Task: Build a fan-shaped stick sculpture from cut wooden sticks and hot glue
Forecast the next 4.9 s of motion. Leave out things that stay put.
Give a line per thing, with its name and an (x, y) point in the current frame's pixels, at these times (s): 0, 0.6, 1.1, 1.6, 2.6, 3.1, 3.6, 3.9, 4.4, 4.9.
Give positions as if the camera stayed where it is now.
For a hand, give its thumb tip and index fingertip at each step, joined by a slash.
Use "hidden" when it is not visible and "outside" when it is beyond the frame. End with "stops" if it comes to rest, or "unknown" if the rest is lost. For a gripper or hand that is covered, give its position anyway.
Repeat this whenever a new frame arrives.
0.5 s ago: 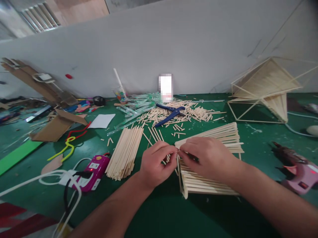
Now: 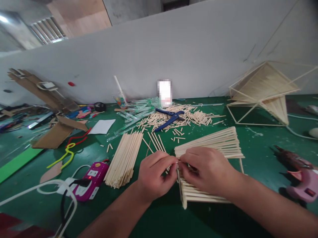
blue cutting pliers: (170, 118) (170, 118) (172, 116) (174, 114) (180, 145) (186, 152) (185, 150) (184, 150) (183, 149) (183, 148)
thin wooden stick: (209, 158) (209, 157) (214, 156) (213, 157) (204, 147) (197, 151) (196, 150) (195, 150) (195, 149) (195, 147)
left hand: (173, 165)/(179, 163) (158, 141)/(160, 130) (173, 128)/(170, 110) (170, 118)/(169, 109) (170, 154)/(174, 131) (177, 159)/(176, 136) (179, 160)/(177, 137) (178, 159)/(176, 137) (177, 158)/(176, 137) (177, 157)/(176, 140)
right hand: (183, 164)/(187, 169) (187, 157)/(188, 163) (188, 159)/(190, 165) (188, 160)/(191, 166) (206, 152)/(216, 164) (206, 157)/(213, 169) (204, 157)/(207, 168) (203, 159)/(208, 168) (202, 157)/(208, 168) (202, 154)/(205, 166)

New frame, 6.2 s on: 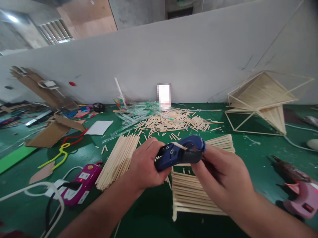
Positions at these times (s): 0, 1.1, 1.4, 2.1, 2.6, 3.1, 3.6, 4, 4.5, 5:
blue cutting pliers: (177, 152) (175, 156) (174, 149) (175, 155) (175, 159) (176, 159) (174, 152) (176, 154) (174, 156) (176, 159)
thin wooden stick: (185, 148) (190, 156) (181, 145) (192, 156) (186, 158) (185, 157) (182, 148) (189, 153) (190, 156) (185, 156)
left hand: (167, 162)/(166, 157) (167, 162)/(167, 151) (166, 159)/(166, 152) (167, 163)/(168, 148) (168, 165)/(168, 149) (167, 165)/(168, 152) (167, 160)/(167, 150) (167, 162)/(168, 148) (167, 163)/(168, 148) (168, 165)/(169, 151)
right hand: (193, 158)/(195, 169) (185, 156)/(196, 173) (188, 151)/(191, 161) (188, 158)/(201, 174) (188, 159)/(199, 180) (191, 158)/(200, 182) (191, 155)/(192, 164) (193, 156)/(193, 167) (186, 158)/(201, 175) (189, 156)/(198, 180)

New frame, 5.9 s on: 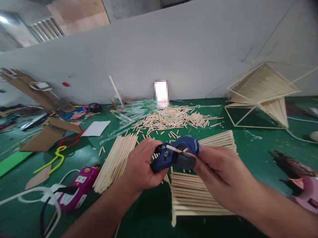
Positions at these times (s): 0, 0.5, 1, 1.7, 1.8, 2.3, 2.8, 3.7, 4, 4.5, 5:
blue cutting pliers: (173, 153) (174, 161) (172, 149) (173, 151) (174, 152) (173, 155) (173, 149) (172, 153) (172, 153) (160, 134) (165, 129)
thin wooden stick: (183, 152) (181, 160) (180, 144) (181, 147) (182, 148) (188, 155) (179, 144) (187, 153) (189, 154) (187, 143) (200, 139)
left hand: (165, 163)/(165, 149) (166, 167)/(166, 150) (164, 161)/(164, 153) (165, 162)/(165, 156) (165, 163)/(166, 157) (166, 164)/(167, 150) (164, 160)/(165, 155) (165, 162)/(166, 147) (165, 163)/(167, 150) (159, 144)/(158, 137) (163, 139)/(157, 125)
right hand: (188, 158)/(198, 176) (184, 159)/(197, 187) (191, 148)/(197, 160) (186, 148)/(199, 171) (184, 150)/(201, 175) (182, 154)/(194, 180) (190, 151)/(193, 164) (184, 153)/(194, 174) (185, 154)/(196, 176) (186, 141)/(191, 162) (198, 143)/(192, 146)

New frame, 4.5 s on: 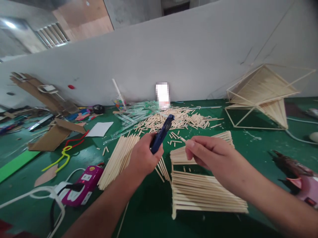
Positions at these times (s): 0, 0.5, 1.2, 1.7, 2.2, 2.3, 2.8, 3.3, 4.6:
blue cutting pliers: (161, 134) (166, 129) (169, 124) (167, 125) stops
thin wooden stick: (187, 142) (199, 138) (196, 143) (184, 153) (177, 138) (174, 138) (182, 145) (188, 147) (205, 167)
left hand: (161, 143)/(160, 137) (165, 138)/(159, 125) (172, 130)/(168, 119) (168, 155)/(172, 152) (143, 144)/(143, 148) (143, 144)/(144, 148) (154, 148)/(154, 150) (156, 149)/(157, 151) (176, 158)/(173, 162)
right hand: (186, 140)/(190, 160) (197, 141)/(191, 145) (197, 147)/(187, 144) (196, 160)/(180, 155) (200, 181)/(189, 147) (190, 209)/(182, 164) (191, 212)/(181, 175) (191, 211)/(181, 176) (198, 209)/(179, 182)

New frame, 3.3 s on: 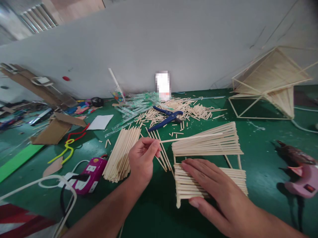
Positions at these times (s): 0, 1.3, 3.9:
thin wooden stick: (190, 138) (207, 158) (206, 155)
left hand: (158, 142)/(158, 143) (178, 150)/(175, 153) (175, 148)/(173, 152)
right hand: (193, 199)/(184, 166) (199, 197)/(182, 173) unknown

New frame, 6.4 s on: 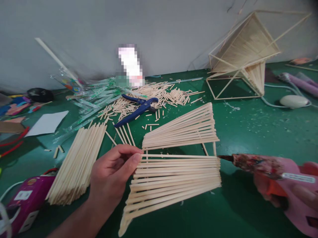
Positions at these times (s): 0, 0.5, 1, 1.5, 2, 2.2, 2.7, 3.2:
thin wooden stick: (179, 157) (176, 155) (164, 167) (164, 167) (164, 167) (164, 167) (186, 154) (190, 149)
fan-shaped stick frame: (179, 159) (179, 159) (179, 159) (179, 159) (179, 159) (179, 159) (189, 152) (197, 149)
pink hot glue gun: hidden hidden hidden (104, 141) (47, 157) (40, 162) (87, 154) (104, 166)
left hand: (141, 154)/(141, 156) (134, 148)/(137, 152) (104, 180)/(115, 181) outside/(97, 186) (69, 185)/(88, 164) (53, 188)/(77, 163) (90, 170)/(117, 158) (115, 182)/(127, 177)

